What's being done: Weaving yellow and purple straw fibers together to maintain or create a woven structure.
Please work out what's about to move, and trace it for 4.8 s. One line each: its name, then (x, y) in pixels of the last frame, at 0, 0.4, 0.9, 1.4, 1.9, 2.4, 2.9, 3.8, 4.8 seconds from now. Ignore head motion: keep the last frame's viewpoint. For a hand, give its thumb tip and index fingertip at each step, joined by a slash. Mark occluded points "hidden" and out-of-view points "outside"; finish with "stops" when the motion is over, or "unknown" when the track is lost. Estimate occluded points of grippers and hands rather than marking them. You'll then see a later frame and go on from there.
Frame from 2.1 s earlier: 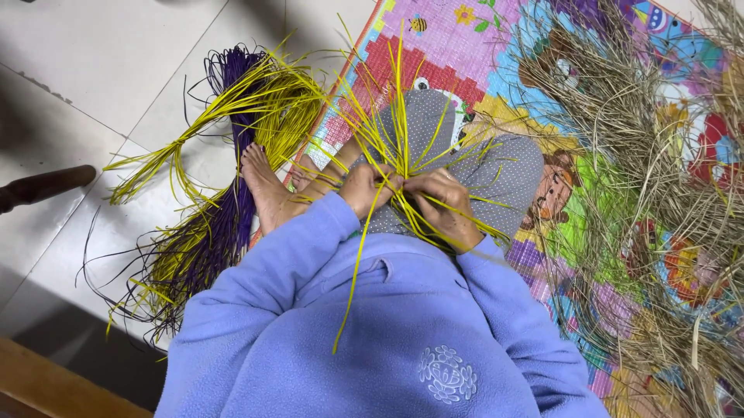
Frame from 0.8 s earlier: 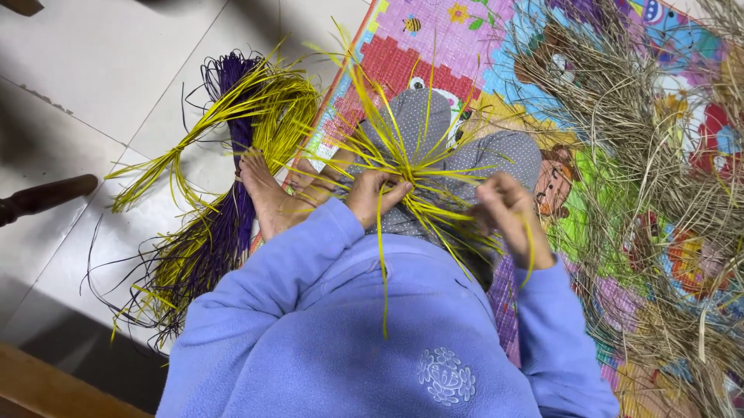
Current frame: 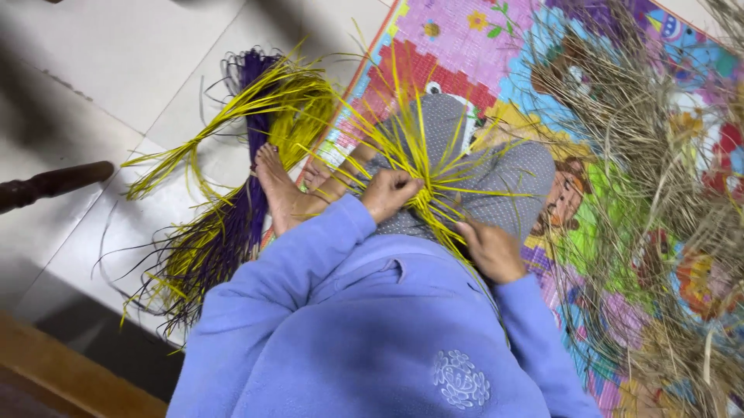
small bundle of yellow straw: (202, 136) (202, 136) (219, 125) (138, 74) (438, 245) (475, 244) (466, 242) (266, 120) (254, 160)
single yellow straw strand: hidden hidden hidden hidden hidden hidden (569, 226) (709, 291) (538, 244)
left hand: (417, 185)/(414, 195) (398, 167)/(395, 171) (228, 139)/(212, 95) (185, 87)/(155, 51) (419, 252)/(415, 251) (467, 247)/(459, 251) (457, 246)/(447, 252) (274, 124)/(256, 109) (490, 245)/(495, 243)
right hand: (461, 225)/(465, 233) (545, 274)/(541, 283) (559, 276)/(564, 279) (552, 280)/(554, 276) (503, 231)/(494, 211) (504, 236)/(503, 233) (583, 243)/(592, 239) (732, 297)/(740, 306) (512, 246)/(507, 238)

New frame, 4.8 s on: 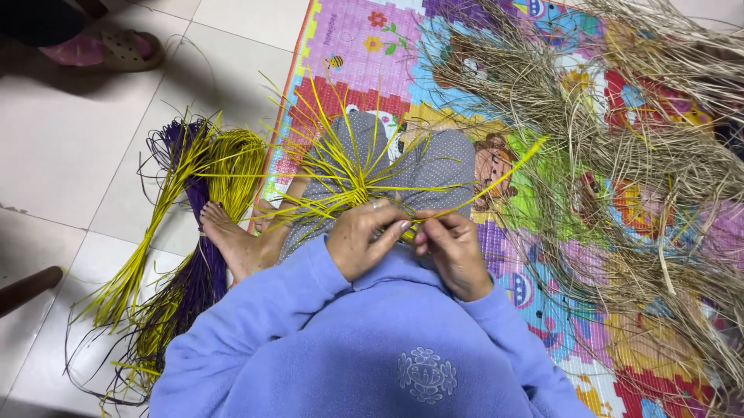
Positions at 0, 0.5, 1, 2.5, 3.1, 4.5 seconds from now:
woven yellow straw piece with radiating strands: (357, 194) (357, 194) (357, 194) (357, 194) (347, 193) (337, 204)
single yellow straw strand: (448, 212) (415, 234) (428, 231) (359, 161) (360, 189) hidden
left hand: (404, 226)/(410, 223) (416, 236)/(420, 233) (382, 197)/(393, 198) (258, 171)/(275, 162) (342, 195)/(336, 196) (330, 207)/(330, 210)
right hand: (430, 221)/(424, 216) (429, 258)/(432, 274) (482, 280)/(470, 277) (455, 139)/(463, 137) (359, 189)/(357, 190) (359, 150)/(347, 165)

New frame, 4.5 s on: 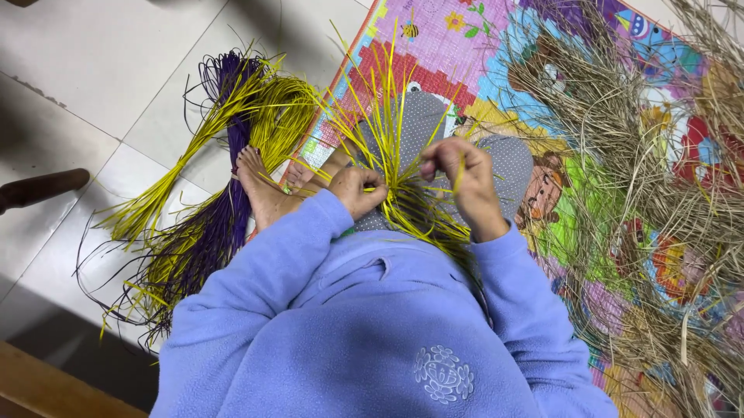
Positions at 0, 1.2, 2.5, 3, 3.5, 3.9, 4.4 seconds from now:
woven yellow straw piece with radiating strands: (391, 188) (391, 187) (393, 181) (394, 183) (397, 185) (398, 181) (409, 176)
left hand: (383, 190)/(381, 192) (388, 194)/(384, 194) (391, 187)/(383, 192) (392, 187)/(390, 188) (396, 188)/(391, 192) (396, 190)/(392, 193) (352, 207)/(378, 180)
right hand: (444, 142)/(424, 154) (396, 183)/(390, 184) (428, 224)/(427, 216) (483, 209)/(493, 179) (465, 109)/(450, 126) (405, 168)/(408, 173) (326, 233)/(335, 234)

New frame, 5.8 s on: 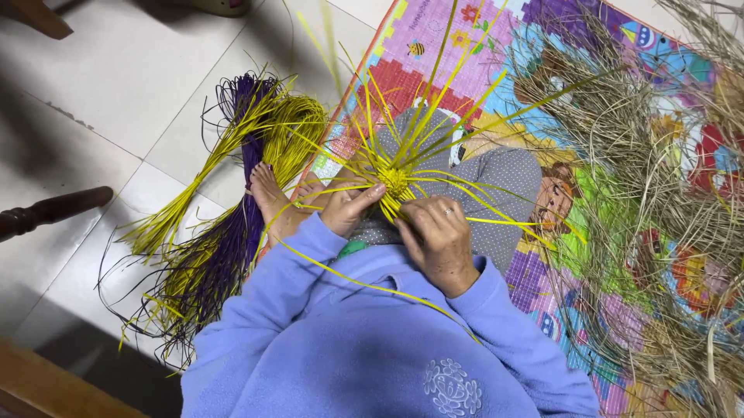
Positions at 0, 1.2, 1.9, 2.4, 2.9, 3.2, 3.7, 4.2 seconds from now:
woven yellow straw piece with radiating strands: (394, 183) (395, 184) (395, 185) (402, 186) (402, 186) (399, 187) (403, 190) (406, 197)
left hand: (385, 189)/(384, 190) (390, 185)/(387, 189) (390, 187)/(389, 189) (337, 173)/(347, 177) (156, 162)/(132, 150) (382, 194)/(376, 183) (397, 200)/(397, 195) (404, 201)/(403, 199)
right hand: (396, 218)/(401, 209) (403, 214)/(398, 198) (402, 215)/(393, 200) (419, 218)/(415, 209) (420, 219)/(418, 209) (414, 217)/(409, 208) (416, 220)/(412, 210) (413, 228)/(416, 200)

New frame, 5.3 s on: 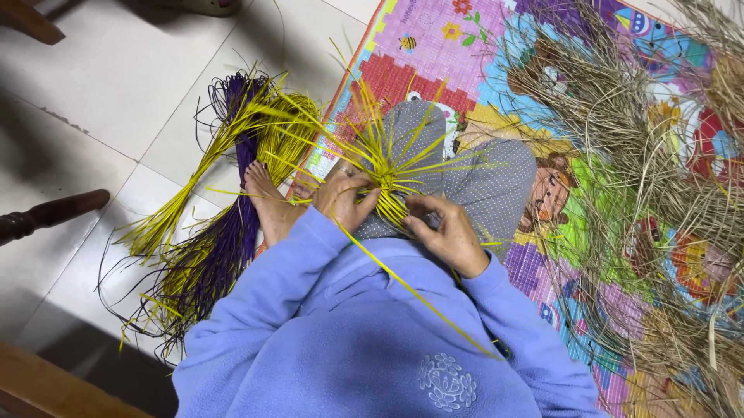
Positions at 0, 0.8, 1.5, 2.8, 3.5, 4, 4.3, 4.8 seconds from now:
left hand: (376, 193)/(371, 189) (384, 203)/(379, 202) (383, 198)/(386, 195) (389, 198)/(390, 191) (392, 198)/(392, 193) (387, 200)/(388, 194) stops
right hand: (410, 224)/(407, 202) (391, 182)/(390, 181) (396, 219)/(395, 218) (404, 207)/(404, 204) (401, 193)/(398, 192) (385, 185)/(385, 184) (394, 208)/(400, 207) (395, 222)/(401, 226)

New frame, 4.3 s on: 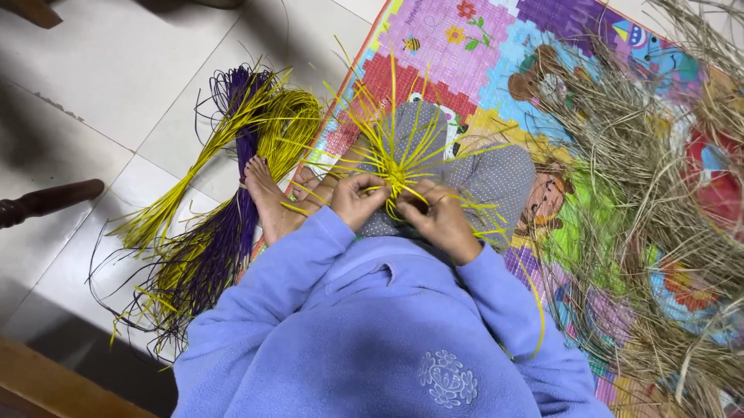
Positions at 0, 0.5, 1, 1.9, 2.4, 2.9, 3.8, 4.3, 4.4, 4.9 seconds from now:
woven yellow straw piece with radiating strands: (395, 181) (395, 187) (399, 186) (399, 186) (400, 186) (399, 186) (398, 186) (410, 195) (409, 192) (401, 201)
left hand: (387, 194)/(387, 186) (389, 195)/(387, 189) (392, 200)/(391, 189) (395, 199)/(393, 193) (392, 197)/(389, 194) (396, 196)/(388, 189) (395, 199)/(394, 190) (391, 203)/(383, 195) (391, 203)/(388, 202) (397, 209)/(391, 202)
right hand: (398, 208)/(404, 207) (399, 221)/(405, 226) (406, 208)/(407, 207) (401, 187)/(405, 192) (469, 175)/(461, 159) (420, 196)/(416, 192) (401, 192)/(402, 192) (346, 247)/(352, 249) (346, 250)/(349, 252) (346, 254)/(345, 258)

